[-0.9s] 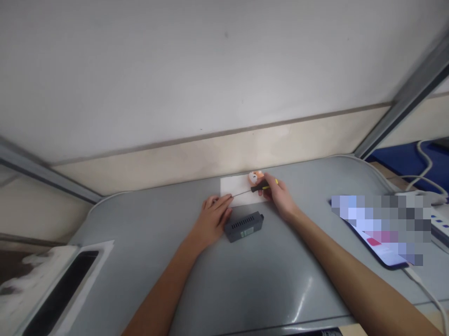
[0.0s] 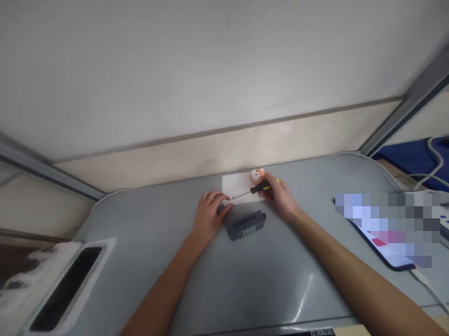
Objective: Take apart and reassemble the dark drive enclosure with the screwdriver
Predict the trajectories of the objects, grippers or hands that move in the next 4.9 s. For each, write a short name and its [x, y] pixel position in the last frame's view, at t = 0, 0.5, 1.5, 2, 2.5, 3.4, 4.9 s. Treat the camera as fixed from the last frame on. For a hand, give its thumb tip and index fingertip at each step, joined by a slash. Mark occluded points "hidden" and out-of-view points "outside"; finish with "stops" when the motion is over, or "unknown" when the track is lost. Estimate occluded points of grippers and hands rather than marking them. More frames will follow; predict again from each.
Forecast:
black and yellow screwdriver: [257, 189] [257, 189] [260, 186] [264, 182] [266, 180] [274, 180] [268, 187]
dark drive enclosure body with circuit board: [246, 226] [246, 226] [246, 226] [248, 221] [250, 226] [248, 217] [248, 216]
left hand: [231, 204]/[230, 199] [230, 203]/[230, 203] [223, 201]/[224, 190] [238, 214]/[240, 210] [239, 215]/[242, 213] [236, 216]/[241, 213] [237, 222]/[239, 214]
right hand: [265, 171]/[259, 185] [265, 173]/[259, 186] [268, 170]/[262, 183] [274, 166]/[265, 178] [277, 164]/[267, 177] [286, 162]/[279, 176] [279, 168]/[269, 183]

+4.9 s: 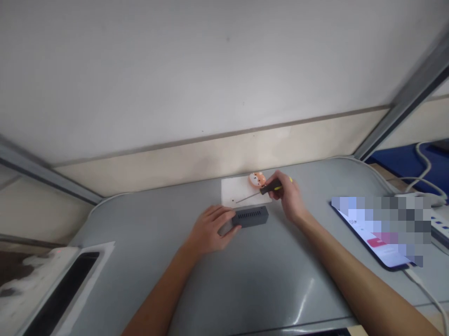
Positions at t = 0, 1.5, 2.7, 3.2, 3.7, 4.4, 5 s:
black and yellow screwdriver: [266, 189] [273, 190] [274, 190] [279, 186] [303, 186] [305, 194] [293, 194]
dark drive enclosure body with circuit board: [247, 218] [237, 223] [237, 222] [237, 223] [242, 223] [245, 221] [248, 218]
left hand: [237, 224]/[239, 216] [236, 222]/[244, 213] [238, 222]/[247, 214] [237, 222]/[248, 215] [241, 227]/[253, 214] [241, 230]/[243, 217] [237, 213]/[237, 207]
right hand: [277, 171]/[267, 186] [281, 169]/[274, 186] [280, 169]/[274, 186] [288, 166]/[282, 180] [304, 170]/[298, 184] [297, 177]/[302, 193] [295, 170]/[293, 191]

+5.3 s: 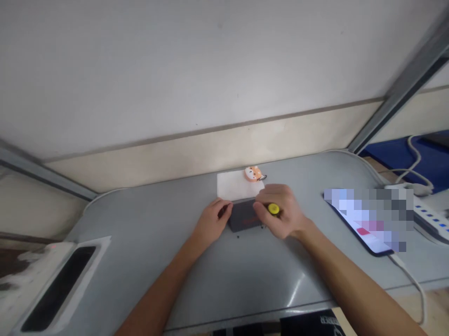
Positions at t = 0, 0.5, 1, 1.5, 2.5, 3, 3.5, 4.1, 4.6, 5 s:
black and yellow screwdriver: [270, 211] [257, 225] [260, 214] [267, 199] [274, 190] [275, 189] [259, 202] [277, 189] [267, 190] [264, 189]
dark drive enclosure body with circuit board: [245, 217] [242, 217] [246, 220] [249, 218] [246, 216] [243, 225] [223, 234] [242, 235] stops
small black screw: [238, 237] [238, 237] [239, 237] hidden hidden hidden hidden [253, 200] hidden hidden
left hand: [232, 206]/[234, 209] [228, 206]/[234, 204] [231, 224]/[235, 220] [239, 222]/[241, 224] [234, 221]/[234, 211] [234, 228]/[236, 213] [224, 212]/[233, 213] [243, 222]/[242, 213] [240, 208]/[241, 204] [223, 193]/[224, 194]
right hand: [255, 205]/[273, 219] [254, 201]/[256, 222] [264, 187]/[260, 207] [276, 177]/[267, 193] [285, 173]/[275, 185] [287, 172]/[276, 183] [263, 181]/[259, 198] [287, 172]/[279, 184] [275, 173]/[267, 187] [273, 174]/[265, 186]

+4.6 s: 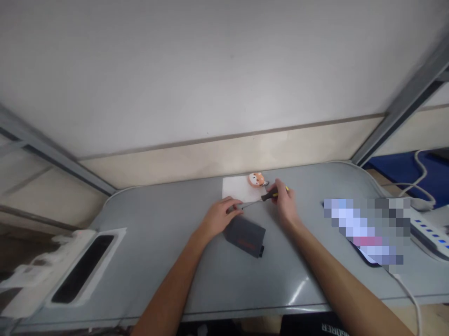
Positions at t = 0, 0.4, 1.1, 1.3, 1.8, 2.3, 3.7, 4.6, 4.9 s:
black and yellow screwdriver: [268, 196] [265, 195] [264, 198] [263, 196] [267, 199] [284, 210] [272, 209] [279, 203] [270, 207]
dark drive enclosure body with circuit board: [245, 236] [245, 236] [245, 236] [245, 236] [245, 236] [252, 229] [245, 225] stops
dark enclosure cover: hidden hidden hidden hidden hidden hidden [265, 221] [276, 216] [276, 217]
left hand: [242, 212]/[243, 208] [227, 197]/[228, 198] [225, 196]/[229, 195] [225, 195]/[229, 195] [227, 200]/[231, 197] [253, 244]/[262, 218] [239, 218]/[236, 220] [234, 214]/[238, 212] [252, 233]/[255, 212]
right hand: [276, 180]/[268, 193] [274, 181]/[266, 192] [272, 183]/[264, 194] [272, 183]/[264, 194] [277, 181]/[268, 194] [273, 196]/[287, 213] [274, 194]/[272, 209] [287, 187]/[282, 202] [272, 193]/[270, 208]

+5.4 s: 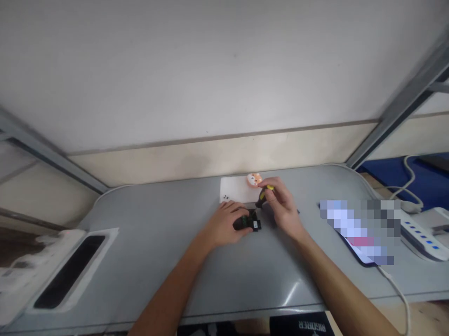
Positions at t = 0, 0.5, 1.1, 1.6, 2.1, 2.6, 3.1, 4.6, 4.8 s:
black and yellow screwdriver: [262, 198] [259, 188] [263, 186] [263, 189] stops
dark drive enclosure body with circuit board: [246, 221] [245, 215] [244, 212] [247, 214] stops
left hand: [251, 229]/[251, 220] [250, 226]/[248, 220] [225, 197]/[227, 190] [248, 224]/[250, 218] stops
right hand: [266, 192]/[259, 189] [262, 173]/[261, 180] [267, 174]/[264, 183] [269, 172]/[262, 181] [270, 173]/[261, 175] [269, 173]/[262, 182] [270, 170]/[265, 181] [264, 178]/[264, 181] [269, 173]/[256, 171]

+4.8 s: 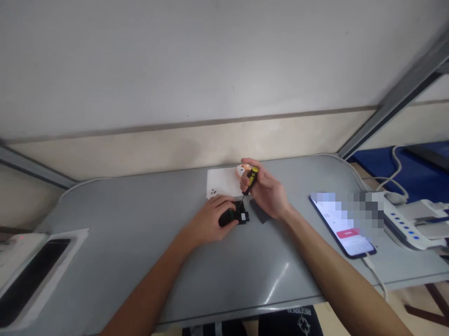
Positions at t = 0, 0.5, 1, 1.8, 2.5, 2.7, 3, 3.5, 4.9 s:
right hand: [258, 166]/[244, 164] [268, 157]/[256, 172] [263, 161]/[255, 173] [258, 164]/[254, 172] [267, 160]/[253, 177] [265, 160]/[253, 178] [264, 161]/[252, 179] [265, 161]/[252, 181] [263, 161]/[257, 173]

